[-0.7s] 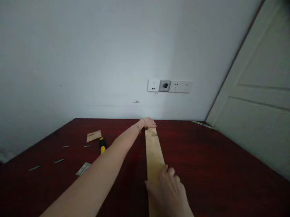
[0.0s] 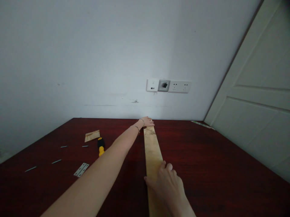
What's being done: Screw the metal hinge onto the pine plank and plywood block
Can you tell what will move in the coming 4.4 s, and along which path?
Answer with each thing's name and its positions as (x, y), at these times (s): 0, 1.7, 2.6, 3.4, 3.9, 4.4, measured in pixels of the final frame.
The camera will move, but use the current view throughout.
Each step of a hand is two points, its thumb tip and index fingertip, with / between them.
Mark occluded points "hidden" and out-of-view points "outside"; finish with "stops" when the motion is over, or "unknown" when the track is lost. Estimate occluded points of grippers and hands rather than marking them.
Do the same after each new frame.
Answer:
small plywood block: (92, 136) (92, 136) (93, 137) (94, 136) (114, 122) (134, 133)
right hand: (149, 176)/(162, 166) (139, 134)/(137, 129) (99, 135)/(98, 131) (99, 137)/(97, 131) (120, 126)/(118, 116) (139, 139)/(138, 125)

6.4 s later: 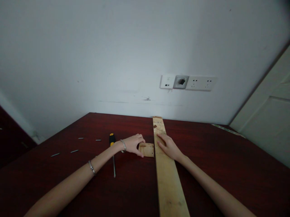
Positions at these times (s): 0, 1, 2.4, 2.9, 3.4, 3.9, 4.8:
metal hinge: (95, 163) (95, 163) (95, 163) (95, 163) (96, 163) (96, 163) (110, 144)
left hand: (143, 159)/(144, 146) (142, 159)/(144, 145) (96, 153)/(102, 145) (87, 172)/(101, 157) (90, 171)/(99, 161) (90, 171)/(98, 162) (104, 151)/(110, 141)

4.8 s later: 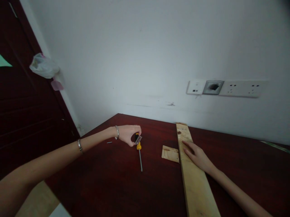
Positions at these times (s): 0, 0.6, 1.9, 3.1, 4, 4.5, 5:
metal hinge: (138, 140) (165, 127) (176, 131) stops
left hand: (133, 145)/(138, 137) (162, 132)/(165, 125) (171, 135)/(174, 128) (176, 138)/(176, 125) (176, 136)/(176, 126) (176, 135)/(177, 126) (178, 137)/(179, 127)
right hand: (184, 148)/(181, 142) (184, 142)/(179, 137) (177, 130)/(174, 129) (179, 129)/(178, 130) stops

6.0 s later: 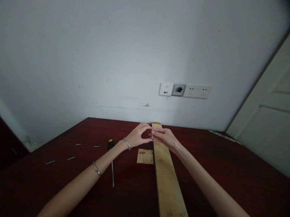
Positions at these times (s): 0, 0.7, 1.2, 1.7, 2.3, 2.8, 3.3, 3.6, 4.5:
left hand: (152, 140)/(153, 130) (150, 139)/(151, 127) (152, 138)/(154, 129) (152, 139)/(153, 130) (154, 139)/(154, 129) (155, 135)/(154, 128) stops
right hand: (151, 132)/(150, 132) (154, 131)/(152, 131) (153, 131)/(152, 132) (152, 131)/(151, 131) (154, 131)/(152, 131) (156, 130)/(157, 130) (155, 131)/(157, 130) (154, 132)/(156, 131) (154, 131)/(154, 129)

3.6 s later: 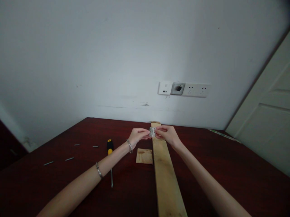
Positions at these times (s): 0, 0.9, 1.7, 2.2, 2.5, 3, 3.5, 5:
left hand: (151, 132)/(150, 133) (153, 133)/(152, 134) (150, 131)/(151, 128) (156, 137)/(157, 132) (156, 134)/(156, 131) (151, 134)/(153, 132) (150, 135)/(153, 133) (149, 140)/(151, 130)
right hand: (153, 131)/(155, 130) (153, 131)/(153, 129) (154, 130)/(154, 129) (152, 131)/(153, 129) (153, 129)/(153, 129) (152, 137)/(149, 125) (152, 137)/(150, 127) (153, 141)/(150, 129)

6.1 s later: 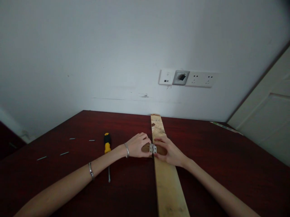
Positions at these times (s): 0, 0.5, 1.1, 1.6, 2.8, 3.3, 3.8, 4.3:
right hand: (156, 155)/(152, 144) (156, 156)/(153, 145) (158, 146)/(156, 142) (157, 149)/(154, 141) stops

